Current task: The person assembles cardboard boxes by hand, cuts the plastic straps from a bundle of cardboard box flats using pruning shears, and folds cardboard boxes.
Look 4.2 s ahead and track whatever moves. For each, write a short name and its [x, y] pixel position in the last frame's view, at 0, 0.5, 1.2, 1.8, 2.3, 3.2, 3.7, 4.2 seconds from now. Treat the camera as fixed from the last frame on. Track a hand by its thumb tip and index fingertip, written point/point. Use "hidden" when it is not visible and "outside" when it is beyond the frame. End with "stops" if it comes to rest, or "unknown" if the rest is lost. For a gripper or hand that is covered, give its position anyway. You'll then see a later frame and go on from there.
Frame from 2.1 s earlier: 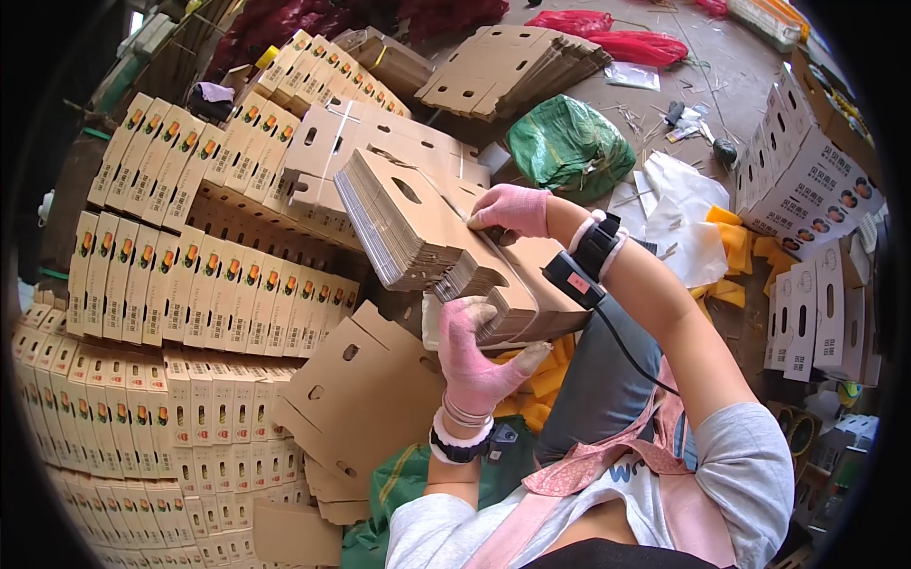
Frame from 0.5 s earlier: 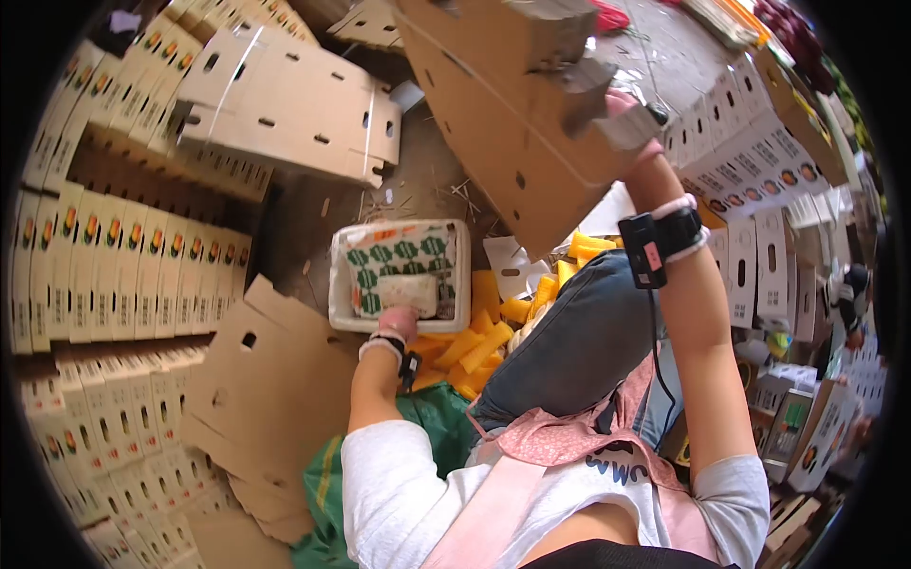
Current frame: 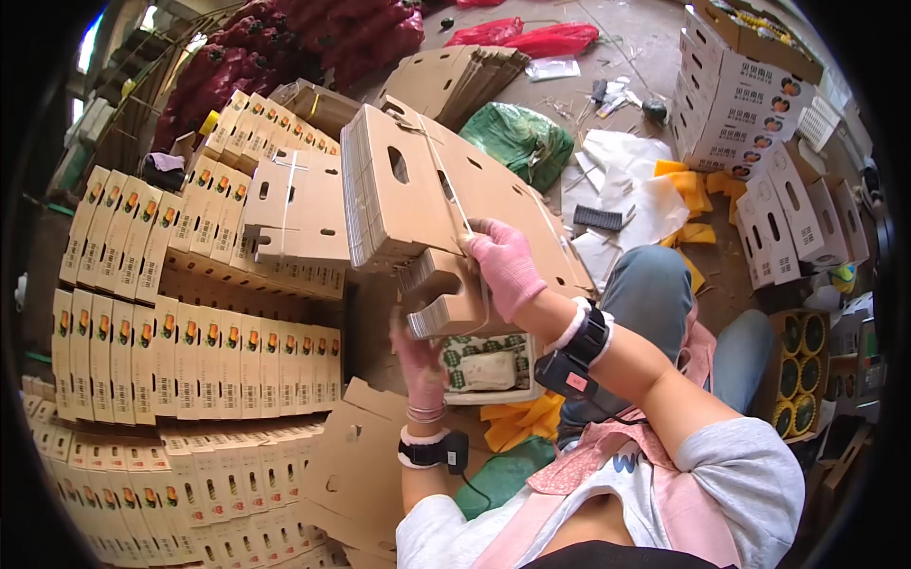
bundle of brown cardboard box flats: [455, 213] [469, 294] [505, 194] [485, 195] [481, 204] [483, 221] [494, 213] [499, 197]
white plastic strap: [448, 192] [442, 265] [513, 178] [512, 180] [530, 167] [528, 167] [542, 165] [552, 158]
left hand: [452, 354]/[412, 310] [371, 282]/[348, 253] [496, 220]/[505, 180] [508, 238]/[494, 225] [548, 237]/[531, 220] [556, 232]/[526, 190] [570, 231]/[543, 190] [576, 233]/[556, 190]
right hand: [463, 236]/[458, 231] [465, 312]/[463, 312] [504, 254]/[493, 254] [519, 281]/[493, 263] [553, 205]/[543, 193] [552, 221]/[542, 200] [575, 232]/[564, 218] [574, 229]/[567, 224]

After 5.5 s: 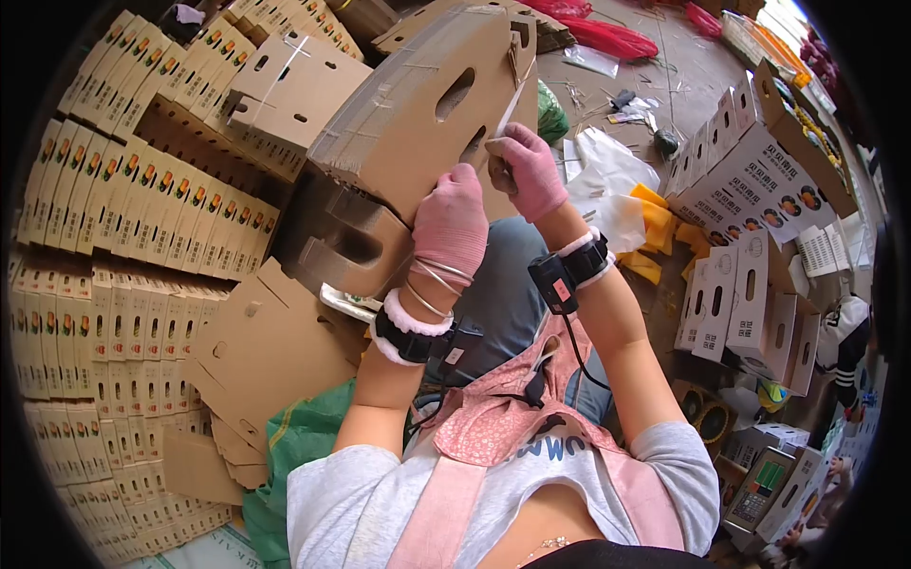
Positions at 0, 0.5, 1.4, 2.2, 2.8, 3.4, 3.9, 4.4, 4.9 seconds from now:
bundle of brown cardboard box flats: [420, 142] [431, 143] [428, 142] [434, 158] [441, 101] [498, 152] [481, 165] [447, 145] [423, 154]
white plastic strap: [505, 121] [493, 141] [501, 131] hidden hidden [517, 118] [507, 159] [468, 196] [484, 146]
left hand: [471, 188]/[465, 182] [475, 193]/[467, 189] [479, 184]/[475, 173] [503, 178]/[491, 162] [493, 194]/[494, 184] [460, 173]/[457, 163] [517, 127]/[527, 101] [483, 79]/[464, 27] [489, 313]/[505, 274]
right hand: [492, 141]/[498, 146] [504, 170]/[496, 168] [494, 185]/[499, 179] [527, 169]/[519, 155] [503, 181]/[495, 165] [462, 175]/[462, 160] [468, 191]/[464, 185] [482, 189]/[490, 180] [480, 182]/[480, 179]

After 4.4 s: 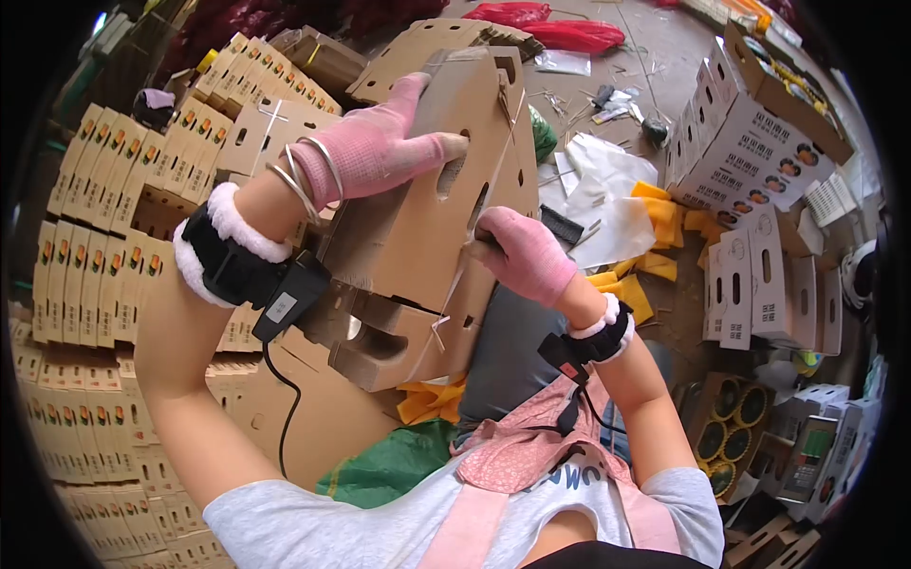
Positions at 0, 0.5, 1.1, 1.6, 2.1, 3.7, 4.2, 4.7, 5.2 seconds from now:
bundle of brown cardboard box flats: [434, 213] [414, 222] [423, 226] [440, 229] [458, 235] [460, 222] [559, 272] [502, 219] [486, 224]
red-handled pruning shears: [562, 546] [562, 546] [562, 546] [562, 546] [562, 546] [562, 546] [562, 546] [559, 546] [628, 537]
white plastic strap: [467, 256] [438, 221] [432, 260] hidden hidden [513, 250] [541, 235] [566, 222] [553, 252]
left hand: [453, 142]/[422, 82] [504, 382]/[515, 334] [459, 270]/[481, 237] [471, 276]/[492, 243] [495, 271]/[500, 238] [448, 264]/[496, 243] [573, 222]/[607, 216] [551, 172]/[573, 158] [501, 232]/[511, 195]
right hand: [479, 247]/[485, 234] [475, 240]/[475, 238] [490, 263]/[498, 246] [497, 253]/[506, 245] [501, 253]/[512, 246] [577, 412]/[580, 400] [545, 558]/[543, 554] [559, 539]/[550, 539] [613, 546]/[614, 548]

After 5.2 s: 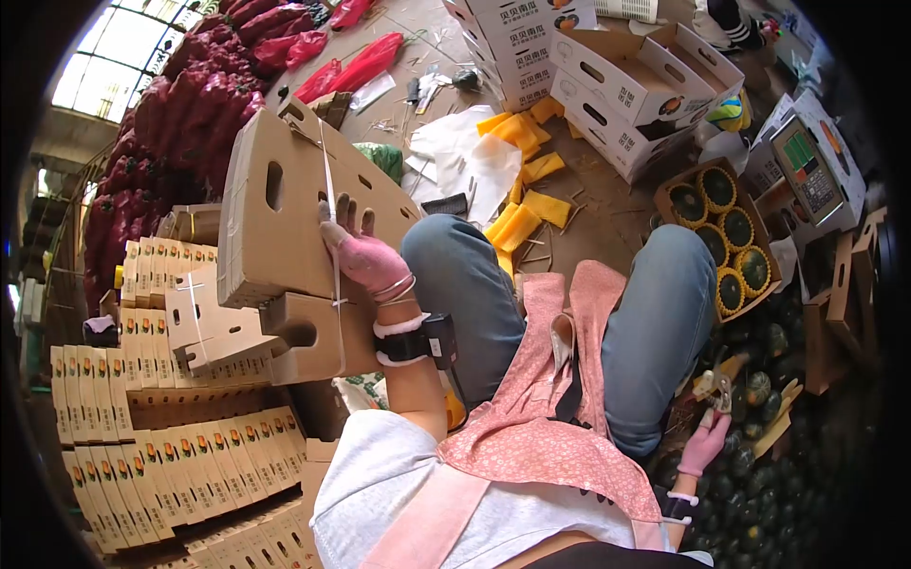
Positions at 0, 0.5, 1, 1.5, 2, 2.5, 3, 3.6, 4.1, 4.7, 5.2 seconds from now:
bundle of brown cardboard box flats: [313, 235] [307, 249] [301, 246] [297, 239] [310, 250] [323, 284] [340, 310] [354, 294] [356, 314] [359, 332] [323, 253]
red-handled pruning shears: [719, 394] [635, 313] [462, 189] [388, 202] [397, 187] [381, 169] [367, 169] [435, 195] [450, 270] [468, 188] [489, 93]
white plastic strap: [332, 206] [325, 208] [326, 212] [320, 206] [422, 289] stops
left hand: [319, 229]/[321, 204] [336, 235]/[330, 212] [336, 240]/[334, 212] [335, 248]/[343, 211] [401, 261]/[399, 241] [432, 282]/[410, 268] [478, 287]/[447, 304] [482, 295]/[458, 303] [481, 296]/[466, 300] [496, 302]/[486, 307] [441, 215]/[419, 201]
right hand: [707, 413]/[712, 414] [650, 333]/[646, 309] [473, 211]/[486, 202] [409, 220]/[422, 219] [418, 209]/[437, 200] [388, 204]/[372, 203] [385, 194]/[350, 196] [441, 212]/[461, 217] [464, 275]/[477, 269] [468, 271]/[478, 261] [481, 99]/[471, 115]

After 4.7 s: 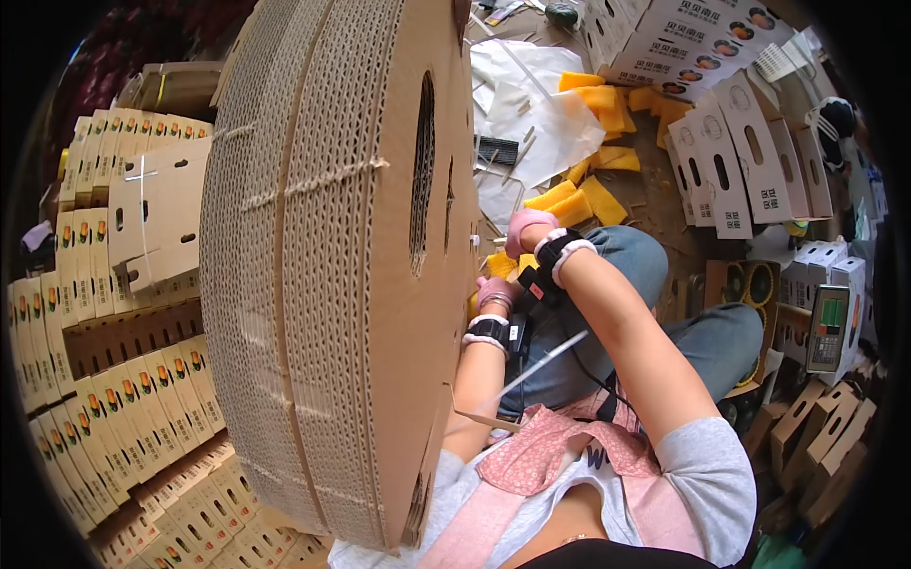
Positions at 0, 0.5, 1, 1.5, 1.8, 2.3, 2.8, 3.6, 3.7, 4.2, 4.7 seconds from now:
bundle of brown cardboard box flats: [349, 270] [375, 220] [445, 149] [364, 246] [452, 243] [380, 326] [491, 245] [348, 167] [311, 156] [219, 208] [216, 223]
red-handled pruning shears: [578, 185] [689, 113] [719, 478] hidden hidden hidden hidden hidden hidden hidden hidden
left hand: [518, 283]/[501, 279] [576, 238]/[542, 192] [437, 450]/[363, 408] [494, 370]/[445, 292] [551, 389]/[499, 289] [390, 370]/[448, 357] [440, 325]/[474, 321] [350, 279]/[375, 251] [317, 276]/[338, 248] [271, 308]/[270, 298] [186, 295]/[162, 306]
right hand: [514, 251]/[526, 241] [695, 131]/[660, 127] [714, 459]/[697, 458] [683, 456]/[674, 465] [682, 465]/[833, 386] [327, 361]/[198, 329] [329, 346]/[273, 345] [112, 523]/[104, 520] [68, 452]/[72, 457] [129, 189]/[112, 218] [134, 188]/[113, 206]

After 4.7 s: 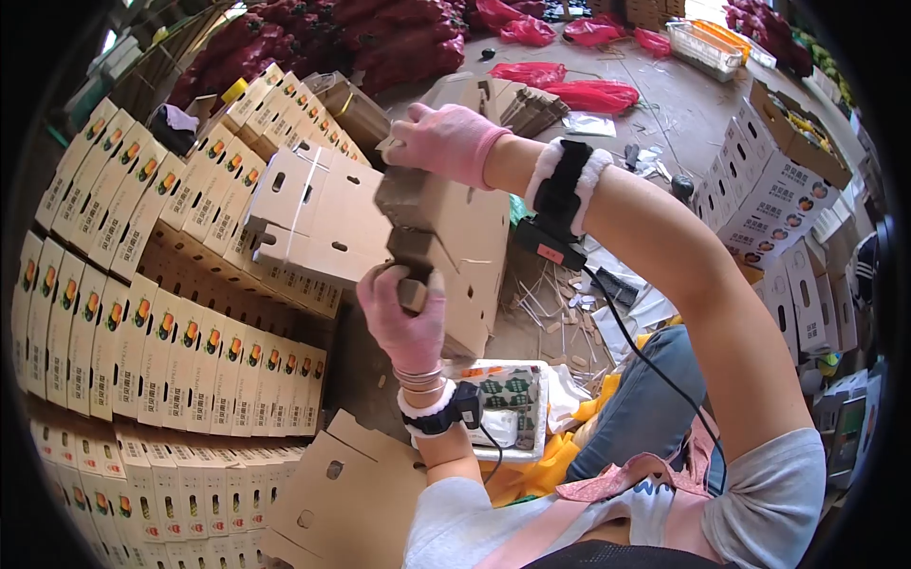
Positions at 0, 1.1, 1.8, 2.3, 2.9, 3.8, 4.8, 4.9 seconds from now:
bundle of brown cardboard box flats: [448, 242] [366, 272] [377, 267] stops
thin stack of brown cardboard flats: hidden hidden hidden [407, 257] [445, 202] [742, 84] hidden hidden
left hand: [434, 276]/[403, 270] [286, 317]/[277, 335] [284, 294]/[278, 308] [328, 253]/[316, 269] [392, 164]/[360, 169] unknown
right hand: [434, 158]/[399, 153] [816, 340]/[820, 316] [840, 420]/[845, 420] [835, 411]/[841, 405] [832, 433]/[839, 423] [826, 411]/[858, 388] [827, 482]/[835, 463] [822, 495]/[830, 477]

